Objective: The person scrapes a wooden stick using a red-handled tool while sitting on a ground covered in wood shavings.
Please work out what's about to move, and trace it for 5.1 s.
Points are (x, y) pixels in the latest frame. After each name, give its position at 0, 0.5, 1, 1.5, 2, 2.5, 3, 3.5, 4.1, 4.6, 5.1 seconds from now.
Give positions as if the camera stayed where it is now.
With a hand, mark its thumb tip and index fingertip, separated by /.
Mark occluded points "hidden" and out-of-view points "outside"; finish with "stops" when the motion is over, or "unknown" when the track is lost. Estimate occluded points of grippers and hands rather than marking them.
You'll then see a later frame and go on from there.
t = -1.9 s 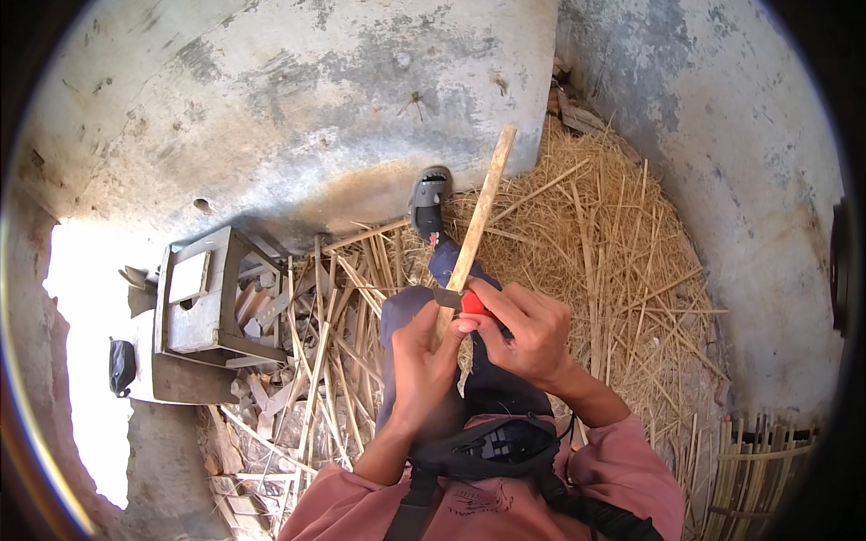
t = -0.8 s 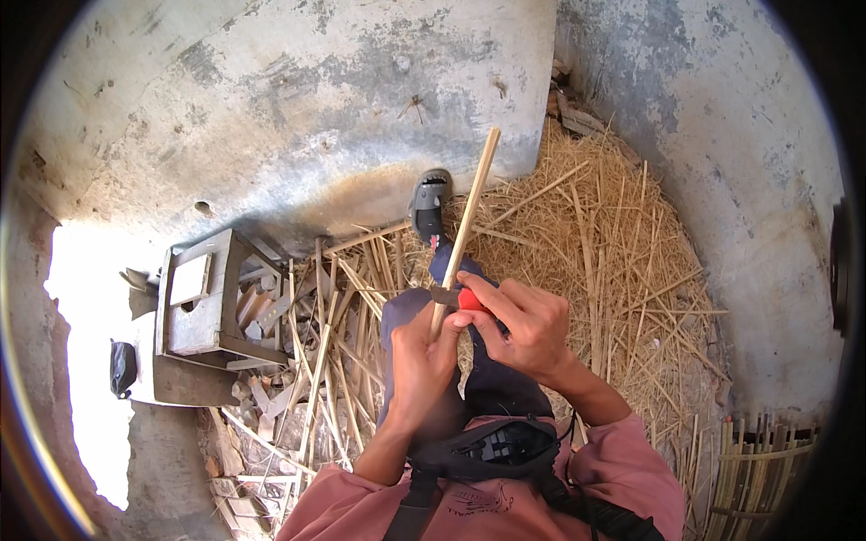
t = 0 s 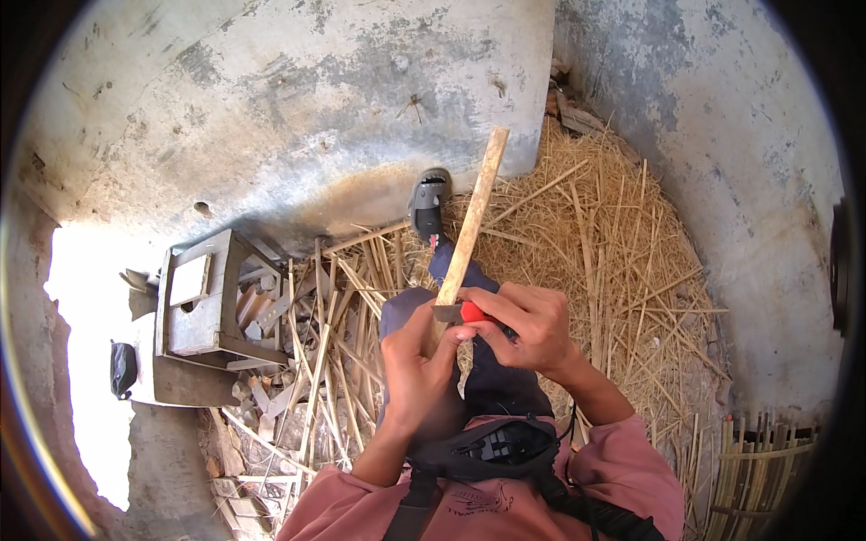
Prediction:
flat bamboo stick: (455, 273) (458, 274) (452, 275) (454, 322) (445, 294) (446, 293) (448, 291) (450, 291) (441, 324) (440, 329) (428, 320)
red-handled utility knife: (472, 312) (473, 312) (472, 305) (581, 177) (477, 307) (462, 318) (464, 310) (466, 306) (500, 226) (564, 201) (572, 260)
left hand: (468, 325)/(450, 307) (469, 321)/(454, 319) (457, 322)/(444, 305) (456, 344)/(456, 324) (450, 324)/(458, 325) (464, 329)/(453, 323) (465, 318)/(454, 334) (469, 324)/(461, 325) (450, 333)/(437, 361) (435, 338)/(435, 372) (416, 329)/(429, 362)
right hand: (470, 323)/(464, 292) (471, 319)/(466, 285) (467, 315)/(465, 281) (571, 182)/(566, 171) (471, 322)/(477, 296) (467, 328)/(463, 305) (464, 319)/(465, 292) (470, 313)/(466, 288) (501, 226)/(505, 207) (564, 204)/(553, 209) (584, 335)/(592, 337)

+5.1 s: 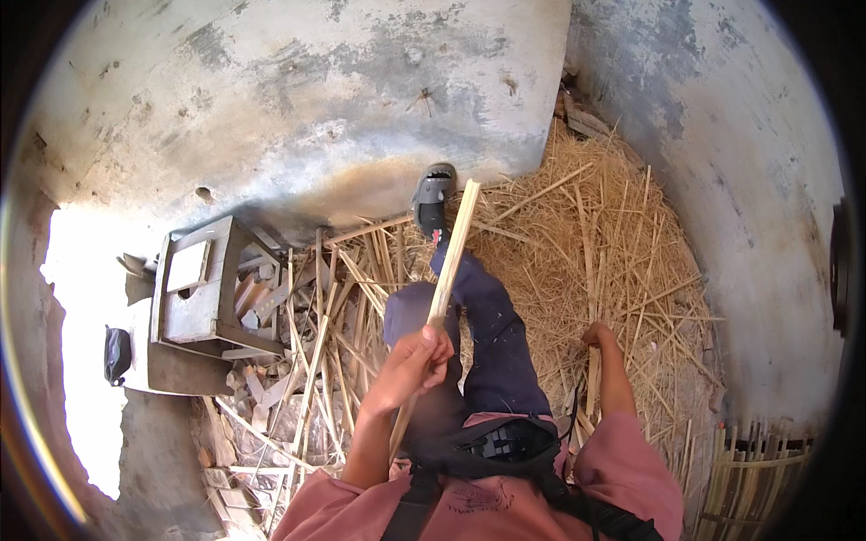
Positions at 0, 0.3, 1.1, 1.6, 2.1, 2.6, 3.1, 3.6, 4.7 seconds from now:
flat bamboo stick: (436, 314) (455, 310) (462, 297) (458, 295) (458, 296) (451, 295) (452, 297) (455, 296) (436, 323)
red-handled utility knife: (577, 261) (577, 284) (482, 326) (479, 325) (480, 322) (479, 310) (472, 318) (476, 312) (568, 221)
left hand: (424, 322)/(434, 357) (450, 321)/(458, 348) (491, 341)/(471, 313) (490, 338)/(473, 312) (490, 330)/(474, 326) (479, 325)/(467, 321) (484, 334)/(465, 321) (484, 320)/(475, 320) (450, 329)/(437, 344)
right hand: (582, 338)/(590, 340) (573, 284)/(576, 282) (482, 338)/(478, 309) (481, 338)/(473, 307) (485, 332)/(476, 302) (480, 324)/(478, 293) (478, 330)/(467, 299) (479, 323)/(472, 292) (567, 223)/(568, 215)

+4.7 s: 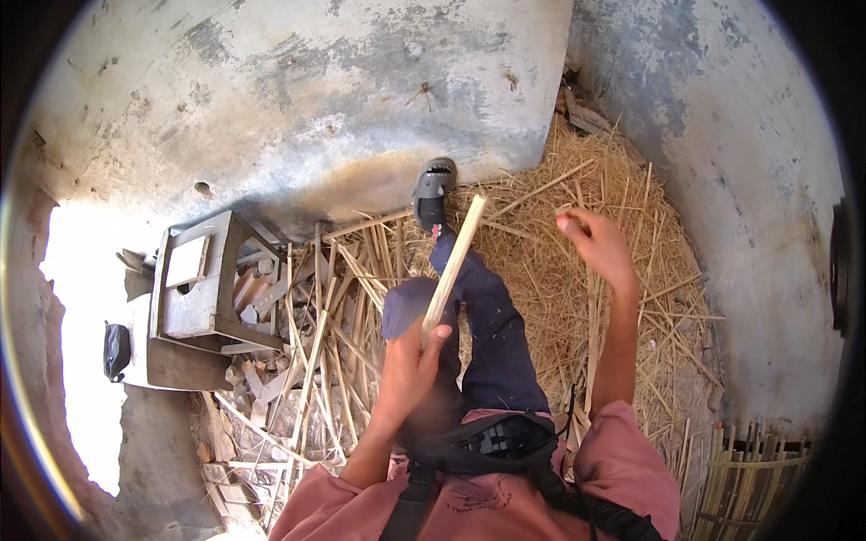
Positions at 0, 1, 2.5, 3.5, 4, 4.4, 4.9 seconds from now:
flat bamboo stick: (432, 319) (453, 300) (450, 305) (447, 346) (436, 311) (439, 305) (440, 304)
red-handled utility knife: (564, 216) (479, 318) (470, 327) (577, 167) (465, 318) (460, 321) (462, 312)
left hand: (446, 325)/(432, 340) (480, 340)/(462, 314) (482, 340)/(452, 360) (472, 355)/(439, 375) (467, 337)/(454, 322) (469, 332)/(450, 319) (469, 321)/(462, 314)
right hand: (564, 218)/(565, 210) (477, 329)/(477, 303) (471, 335)/(467, 310) (569, 174)/(571, 164) (464, 329)/(462, 305) (463, 330)/(457, 306) (466, 321)/(461, 294)

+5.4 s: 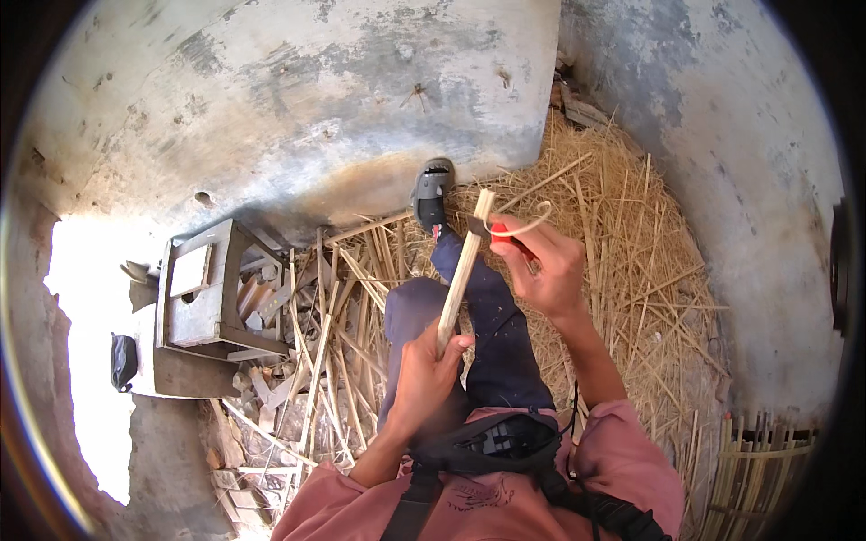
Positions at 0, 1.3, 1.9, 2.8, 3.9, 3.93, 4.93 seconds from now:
flat bamboo stick: (448, 319) (432, 317) (433, 315) (437, 308) (432, 308) (433, 308) (430, 323)
red-handled utility knife: (502, 234) (484, 302) (459, 333) (463, 323) (468, 302) (469, 303) (562, 225)
left hand: (470, 333)/(459, 328) (475, 346)/(444, 328) (475, 343)/(452, 296) (468, 334)/(462, 309) (471, 340)/(446, 309) (472, 342)/(448, 310) (452, 334)/(439, 316)
right hand: (500, 240)/(502, 218) (475, 318)/(484, 288) (458, 348)/(462, 322) (464, 336)/(463, 309) (469, 313)/(469, 284) (472, 309)/(473, 280) (558, 235)/(558, 222)

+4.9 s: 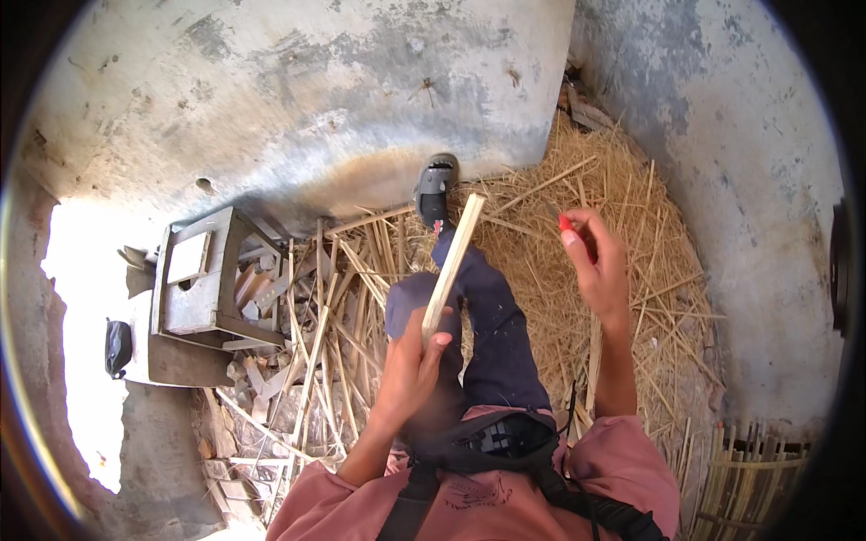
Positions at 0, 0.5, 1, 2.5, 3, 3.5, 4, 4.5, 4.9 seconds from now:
flat bamboo stick: (432, 319) (441, 308) (435, 304) (436, 333) (426, 321) (427, 314) (429, 313) (437, 321) (445, 343)
red-handled utility knife: (567, 226) (467, 323) (459, 323) (548, 192) (450, 335) (449, 329) (455, 324) (486, 274) (550, 168)
left hand: (454, 331)/(440, 312) (480, 349)/(453, 315) (470, 332)/(449, 310) (466, 351)/(445, 343) (471, 356)/(449, 329) (469, 344)/(452, 322) (466, 336)/(450, 331) (471, 342)/(445, 348) (471, 352)/(451, 346)
right hand: (563, 236)/(563, 223) (468, 334)/(466, 305) (462, 336)/(455, 306) (545, 204)/(541, 191) (450, 350)/(447, 321) (449, 347)/(445, 314) (452, 339)/(449, 308) (476, 289)/(475, 263) (543, 179)/(541, 165)

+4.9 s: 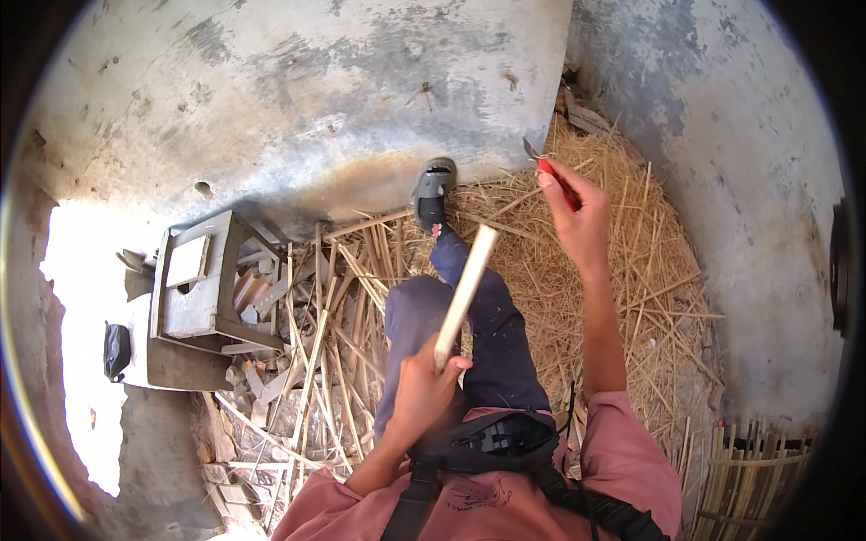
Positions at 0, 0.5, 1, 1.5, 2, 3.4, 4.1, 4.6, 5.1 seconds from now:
flat bamboo stick: (445, 345) (441, 316) (454, 323) (462, 322) (447, 312) (464, 300) (458, 298) (450, 331) (435, 315)
red-handled utility knife: (548, 172) (505, 265) (503, 266) (514, 277) (566, 238) (479, 320) (478, 312) (530, 232) (481, 299)
left hand: (471, 353)/(451, 347) (444, 319)/(445, 331) (460, 330)/(467, 333) (455, 332)/(469, 344) (442, 322)/(455, 309) (474, 331)/(465, 325) (467, 323)/(451, 326) (456, 338)/(447, 345) (428, 322)/(443, 347)
right hand: (542, 182)/(539, 169) (500, 261)/(486, 252) (486, 268)/(476, 267) (502, 273)/(486, 268) (566, 247)/(568, 219) (477, 330)/(478, 306) (475, 322)/(477, 295) (521, 243)/(528, 222) (477, 307)/(481, 286)

